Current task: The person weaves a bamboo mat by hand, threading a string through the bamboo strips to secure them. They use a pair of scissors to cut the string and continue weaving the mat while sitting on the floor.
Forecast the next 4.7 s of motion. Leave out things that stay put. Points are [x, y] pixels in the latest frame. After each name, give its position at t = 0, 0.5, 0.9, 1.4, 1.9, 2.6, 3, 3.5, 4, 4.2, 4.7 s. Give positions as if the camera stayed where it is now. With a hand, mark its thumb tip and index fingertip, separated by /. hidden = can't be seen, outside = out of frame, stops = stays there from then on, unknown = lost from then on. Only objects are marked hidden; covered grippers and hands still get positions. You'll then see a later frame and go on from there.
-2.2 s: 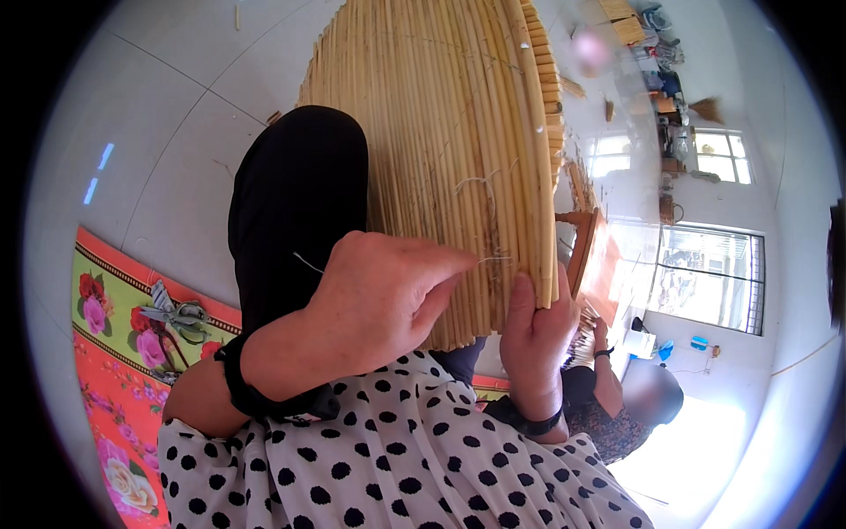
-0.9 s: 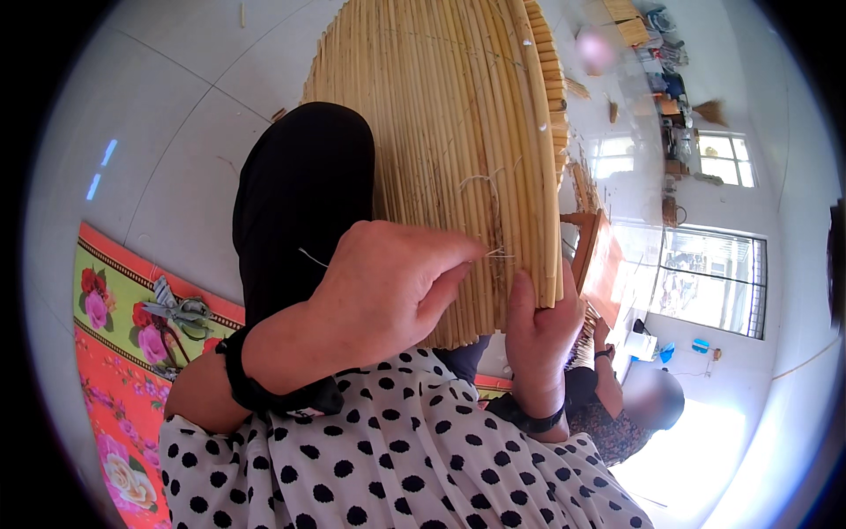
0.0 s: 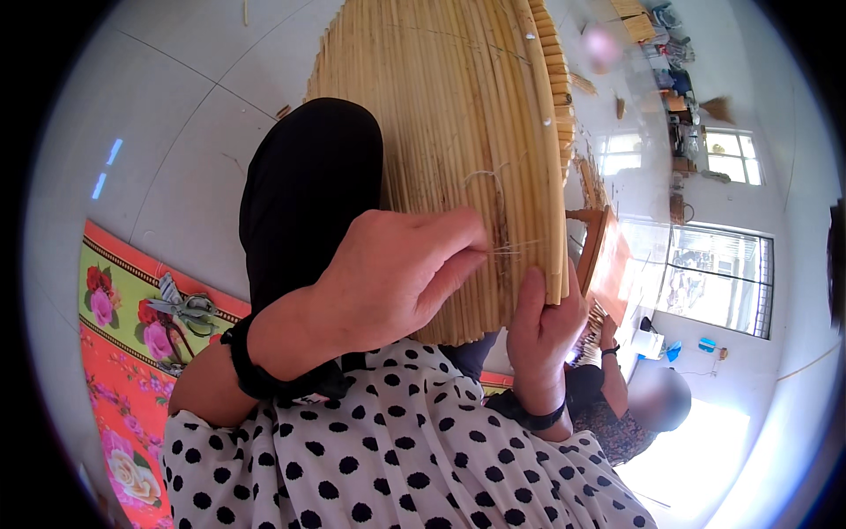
round bamboo mat: [456, 148] [464, 85] [458, 111] [480, 110] [482, 163] [459, 148] [463, 141] [476, 136] [470, 231] [458, 122] [471, 146]
needle with white string: [500, 249] [530, 201] [464, 190] [493, 159] [577, 74] [554, 40] [617, 64] [645, 67] [649, 137] [649, 143] [479, 126]
left hand: [465, 259]/[468, 254] [510, 219]/[513, 217] [437, 117]/[450, 108] [502, 131]/[525, 125] [537, 114]/[499, 97] [553, 73]/outside [645, 83]/[517, 27] [600, 68]/[519, 39] [604, 130]/[603, 124] [628, 136]/[624, 137] [466, 130]/[466, 136]
right hand: [527, 268]/[535, 252] [490, 285]/[510, 244] [441, 304]/[474, 257] [403, 326]/[442, 265] [406, 362]/[445, 266] [404, 346]/[440, 269] [411, 358]/[436, 251] [411, 352]/[444, 238] [447, 309]/[489, 222] [477, 283]/[493, 236] [499, 271]/[512, 224]

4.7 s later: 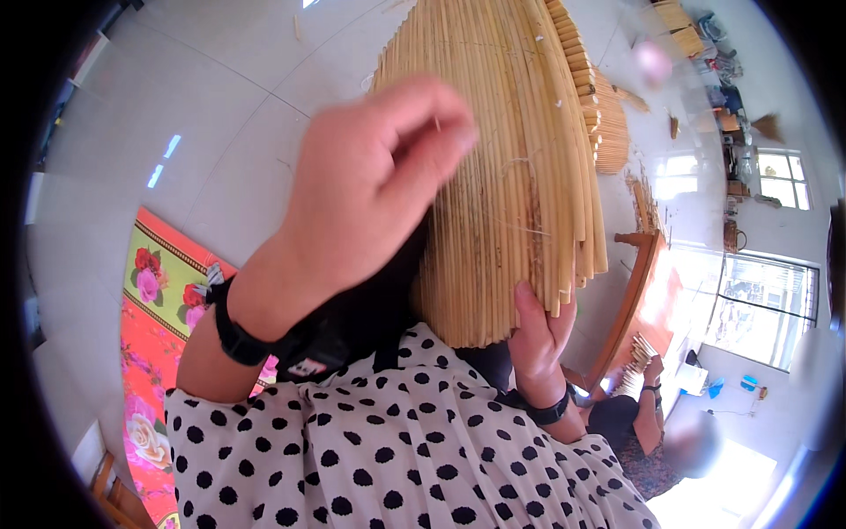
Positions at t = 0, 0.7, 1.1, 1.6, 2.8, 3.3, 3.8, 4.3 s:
round bamboo mat: [496, 159] [490, 154] [490, 155] [489, 154] [487, 156] [487, 155] [442, 118] [367, 133]
needle with white string: [476, 135] [513, 234] [514, 233] [512, 235] [518, 234] [516, 233] [446, 257] hidden
left hand: [461, 139]/[464, 145] [473, 244]/[488, 234] [473, 244]/[487, 233] [467, 250]/[483, 239] [469, 249]/[486, 239] [465, 252]/[483, 239] [404, 254]/[431, 238] [276, 309]/[299, 288]
right hand: [521, 288]/[537, 239] [519, 299]/[531, 244] [519, 303]/[528, 245] [515, 306]/[527, 247] [513, 307]/[525, 246] [513, 311]/[528, 246] [468, 301]/[493, 219] [389, 352]/[410, 235]

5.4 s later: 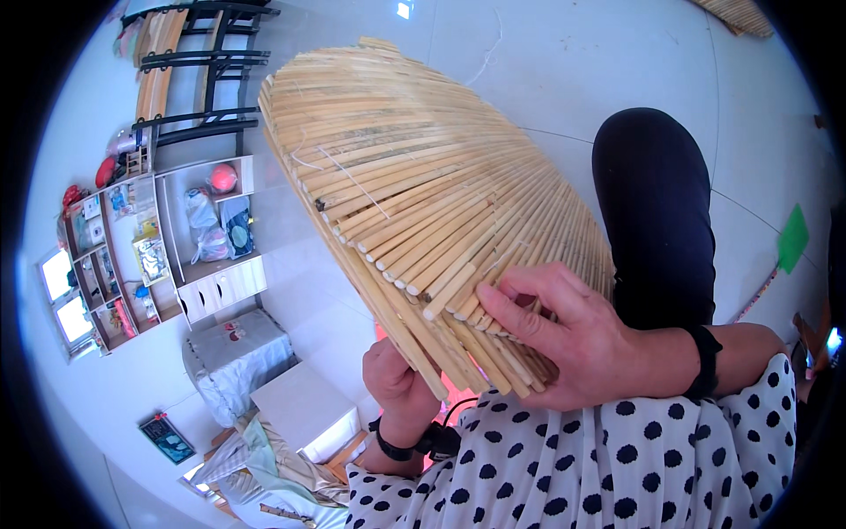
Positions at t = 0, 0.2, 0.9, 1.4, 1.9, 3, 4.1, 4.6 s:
round bamboo mat: [434, 198] [433, 198] [431, 202] [431, 202] [426, 200] [468, 150] [490, 145] [479, 157]
needle with white string: hidden hidden hidden hidden hidden [570, 270] [576, 255] [545, 273]
left hand: [439, 339]/[440, 328] [448, 339]/[440, 335] [442, 343]/[423, 321] [446, 336]/[438, 317] [447, 333]/[447, 312] [534, 279]/[573, 264] [537, 284]/[553, 285] [519, 301]/[499, 302]
right hand: [514, 379]/[484, 291] [516, 379]/[484, 290] [520, 373]/[480, 289] [516, 370]/[482, 285] [518, 379]/[482, 286] [587, 292]/[593, 266] [612, 294]/[610, 240] [587, 295]/[595, 275]

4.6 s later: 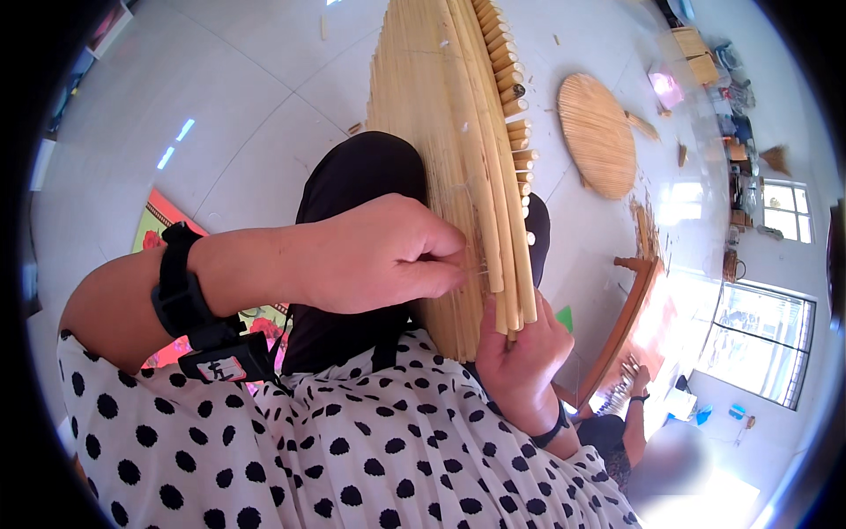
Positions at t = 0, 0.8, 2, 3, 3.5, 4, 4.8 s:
round bamboo mat: [452, 159] [480, 164] [483, 166] [486, 167] [441, 161] [456, 160] [419, 172]
left hand: [457, 284]/[421, 283] [217, 242]/[211, 239] [232, 290]/[212, 301] [239, 203]/[243, 186] [381, 286]/[392, 263] [382, 295]/[370, 252] [322, 241]/[330, 207]
right hand: [492, 296]/[502, 282] [541, 286]/[547, 280] [561, 293]/[566, 277] [509, 292]/[533, 252] [435, 326]/[477, 259] [461, 328]/[480, 267] [463, 323]/[487, 258]

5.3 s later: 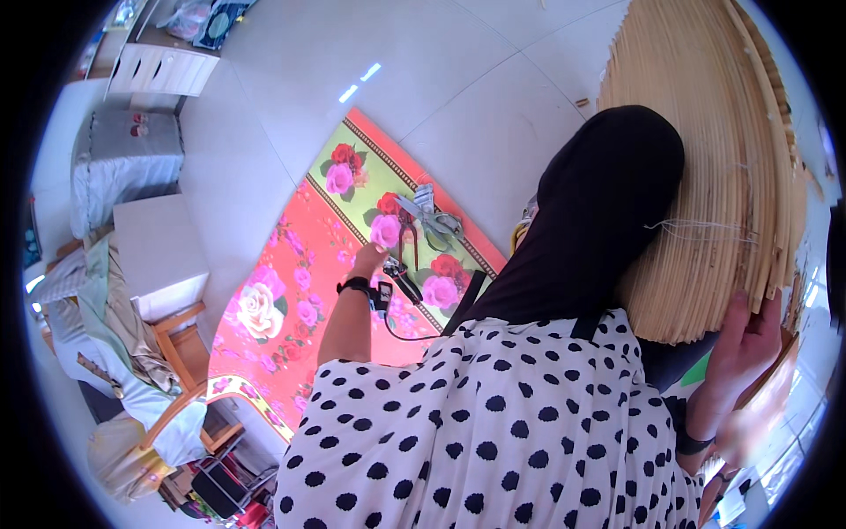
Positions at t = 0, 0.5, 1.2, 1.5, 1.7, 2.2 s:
round bamboo mat: [707, 165] [718, 172] [717, 148] [722, 155] stops
dark metal pliers: [407, 233] [415, 229] [655, 169] [713, 241] [721, 241] [728, 240]
left hand: [388, 254]/[381, 250] [417, 242]/[416, 237] [576, 216]/[586, 221] [670, 280]/[660, 272] [680, 282]/[673, 272] [691, 287]/[687, 274]
right hand: [745, 292]/[763, 266] [744, 300]/[760, 271] [741, 250]/[751, 253] [752, 257]/[752, 277] [751, 260]/[751, 277] [747, 263]/[749, 272]

